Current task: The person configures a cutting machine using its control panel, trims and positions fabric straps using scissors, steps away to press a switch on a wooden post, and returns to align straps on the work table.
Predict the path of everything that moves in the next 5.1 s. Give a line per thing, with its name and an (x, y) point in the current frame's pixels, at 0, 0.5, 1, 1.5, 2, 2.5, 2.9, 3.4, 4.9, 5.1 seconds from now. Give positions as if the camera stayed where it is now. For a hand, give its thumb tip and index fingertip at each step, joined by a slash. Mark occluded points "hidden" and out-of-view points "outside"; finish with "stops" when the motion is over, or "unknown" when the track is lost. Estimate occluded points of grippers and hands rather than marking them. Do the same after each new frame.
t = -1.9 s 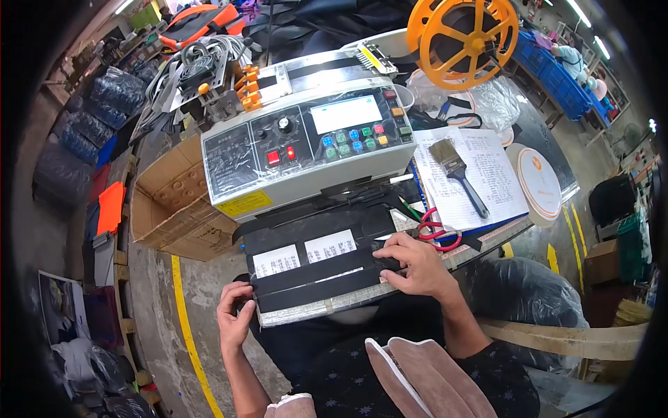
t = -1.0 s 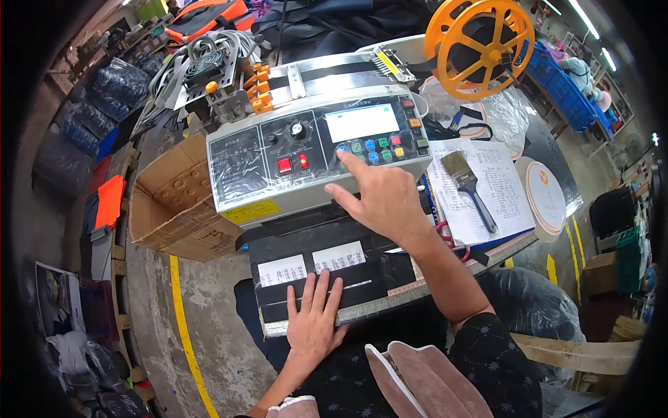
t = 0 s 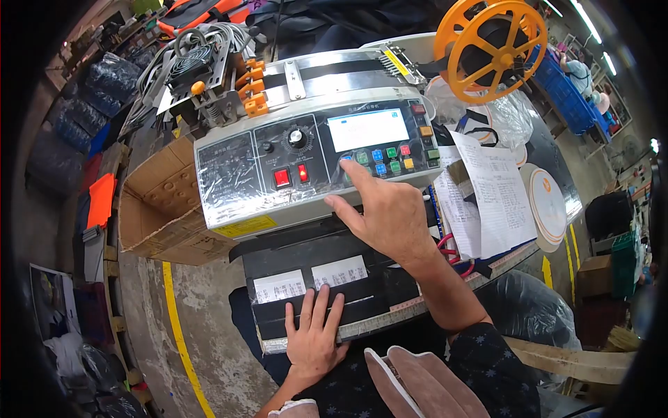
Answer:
right hand: (333, 200)/(349, 163) (347, 200)/(364, 162) (356, 197)/(378, 145) (354, 198)/(372, 153) (356, 200)/(368, 172) (358, 203)/(368, 172) (356, 202)/(365, 169) (369, 247)/(371, 172) (412, 160)/(436, 140) (403, 146)/(424, 127)

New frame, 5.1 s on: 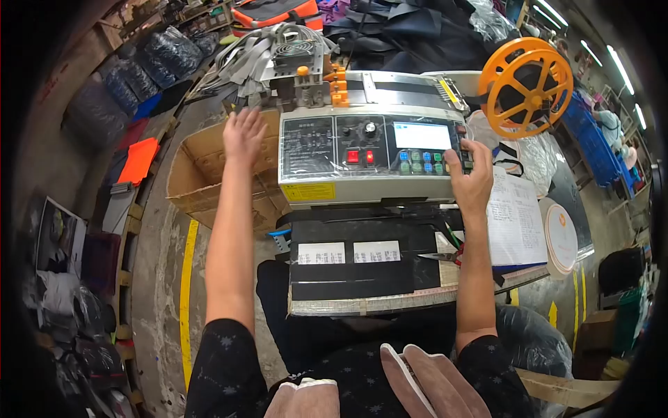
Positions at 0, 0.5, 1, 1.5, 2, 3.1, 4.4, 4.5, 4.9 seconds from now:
black webbing strap: hidden hidden (264, 99) (236, 98) (229, 93) (337, 295) (351, 263) stops
left hand: (230, 111)/(247, 108) (239, 98)/(259, 87) (245, 96)/(256, 89) (232, 97)/(234, 91) (217, 99)/(219, 94) (290, 292)/(271, 269) (292, 300)/(285, 279) stops
right hand: (447, 152)/(464, 142) (453, 155)/(464, 143) (453, 156)/(463, 143) (453, 158)/(466, 144) (452, 159)/(471, 143) (379, 316)/(367, 290) (413, 286)/(413, 278) (422, 283)/(420, 274) (415, 293)/(419, 276)

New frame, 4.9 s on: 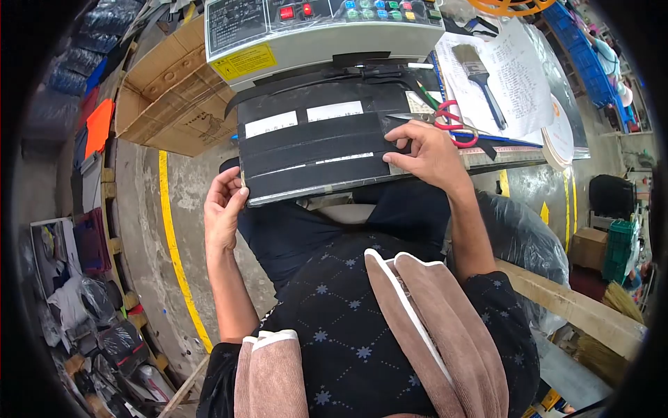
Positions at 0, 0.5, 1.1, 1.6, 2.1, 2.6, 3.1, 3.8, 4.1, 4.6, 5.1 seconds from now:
left hand: (246, 189)/(238, 169) (245, 188)/(238, 169) (235, 174)/(233, 160) (243, 165)/(238, 152) (241, 170)/(235, 152) (245, 171)/(239, 151) (237, 181)/(231, 161) (247, 172)/(241, 157) (245, 178)/(236, 163) (255, 201)/(244, 179) (258, 206)/(245, 184)
right hand: (388, 159)/(391, 139) (393, 152)/(393, 137) (393, 132)/(389, 122) (394, 131)/(389, 122) (399, 131)/(392, 119) (388, 138)/(386, 122) (406, 129)/(399, 122) (400, 135)/(394, 121) (399, 137)/(395, 124) (387, 185)/(387, 159) (387, 184)/(387, 161)

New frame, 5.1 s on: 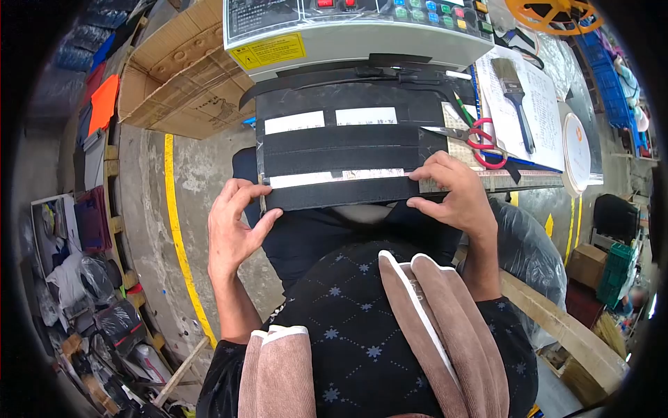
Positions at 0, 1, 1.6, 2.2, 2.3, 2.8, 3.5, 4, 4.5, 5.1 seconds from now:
black webbing strap: (341, 192) (340, 183) (351, 187) (350, 193) (350, 193) (350, 193) (339, 189) (342, 187) (350, 192) (342, 167)
left hand: (277, 213)/(264, 190) (270, 201)/(260, 182) (301, 182)/(300, 175) (278, 185)/(268, 173) (279, 319)/(252, 315) (298, 406)/outside (278, 199)/(264, 179) (281, 199)/(264, 181) (285, 212)/(273, 203) (277, 188)/(265, 158)
right hand: (415, 203)/(419, 179) (419, 196)/(423, 179) (470, 160)/(470, 152) (476, 156)/(477, 146) (482, 150)/(482, 141) (446, 170)/(448, 157) (411, 192)/(420, 159) (415, 203)/(419, 180) (423, 192)/(424, 186) (417, 172)/(418, 152)

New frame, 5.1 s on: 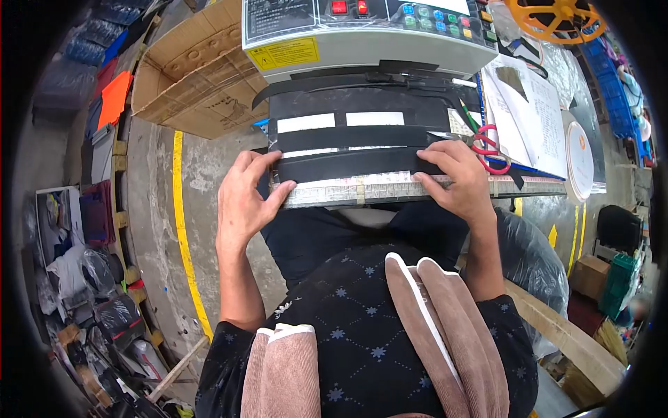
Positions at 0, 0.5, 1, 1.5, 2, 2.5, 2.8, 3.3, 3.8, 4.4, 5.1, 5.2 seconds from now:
black webbing strap: (351, 166) (348, 166) (349, 171) (351, 183) (365, 178) (367, 182) (366, 183) (365, 181) (342, 182) (342, 168) stops
black webbing strap: (350, 157) (350, 157) (350, 170) (352, 182) (368, 175) (370, 178) (370, 179) (368, 178) (343, 180) (340, 167) stops
left hand: (287, 185)/(277, 155) (285, 183)/(276, 158) (290, 190)/(280, 172) (308, 185)/(295, 168) (288, 192)/(291, 178) (294, 202)/(293, 181) (295, 204)/(295, 185) (295, 201)/(292, 184) (260, 195)/(255, 182) (253, 192)/(246, 183) (254, 199)/(247, 179) (255, 199)/(248, 177)
right hand: (423, 175)/(425, 155) (416, 175)/(420, 151) (419, 180)/(422, 155) (380, 203)/(371, 157) (319, 206)/(300, 181) (319, 209)/(304, 185) (322, 210)/(306, 187) (323, 205)/(306, 184) (393, 197)/(384, 160) (403, 197)/(392, 133) (383, 178)/(376, 138) (386, 175)/(377, 135)

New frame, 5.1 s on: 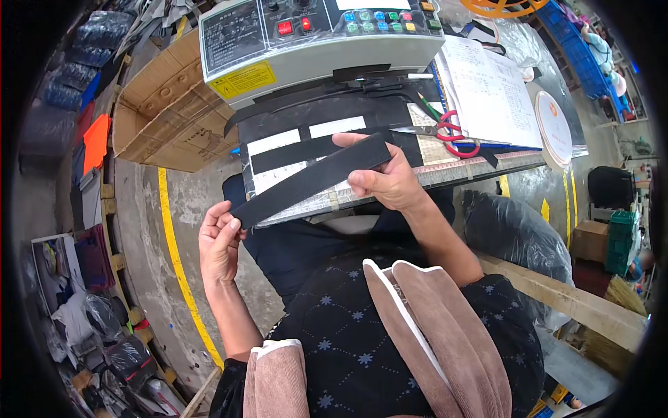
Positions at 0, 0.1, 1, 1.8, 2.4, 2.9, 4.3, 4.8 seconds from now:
black webbing strap: (311, 180) (312, 178) (291, 178) (333, 128) (323, 152) (316, 157) (303, 144) (292, 142)
black webbing strap: (311, 180) (312, 178) (291, 178) (319, 188) stops
black webbing strap: (313, 149) (313, 149) (313, 149) (313, 149) (318, 155) (313, 158) (301, 146) (288, 144)
left hand: (235, 221)/(227, 203) (236, 221)/(227, 201) (230, 224)/(221, 209) (247, 181)/(240, 166) (250, 184)/(244, 163) (254, 182)/(243, 167) (252, 170)/(225, 144) (244, 169)/(247, 156)
right hand: (348, 180)/(336, 144) (349, 176)/(337, 141) (335, 152)/(333, 135) (403, 125)/(398, 120) (396, 123)/(389, 120) (358, 155)/(351, 131) (282, 158)/(271, 152) (279, 147)/(259, 142)

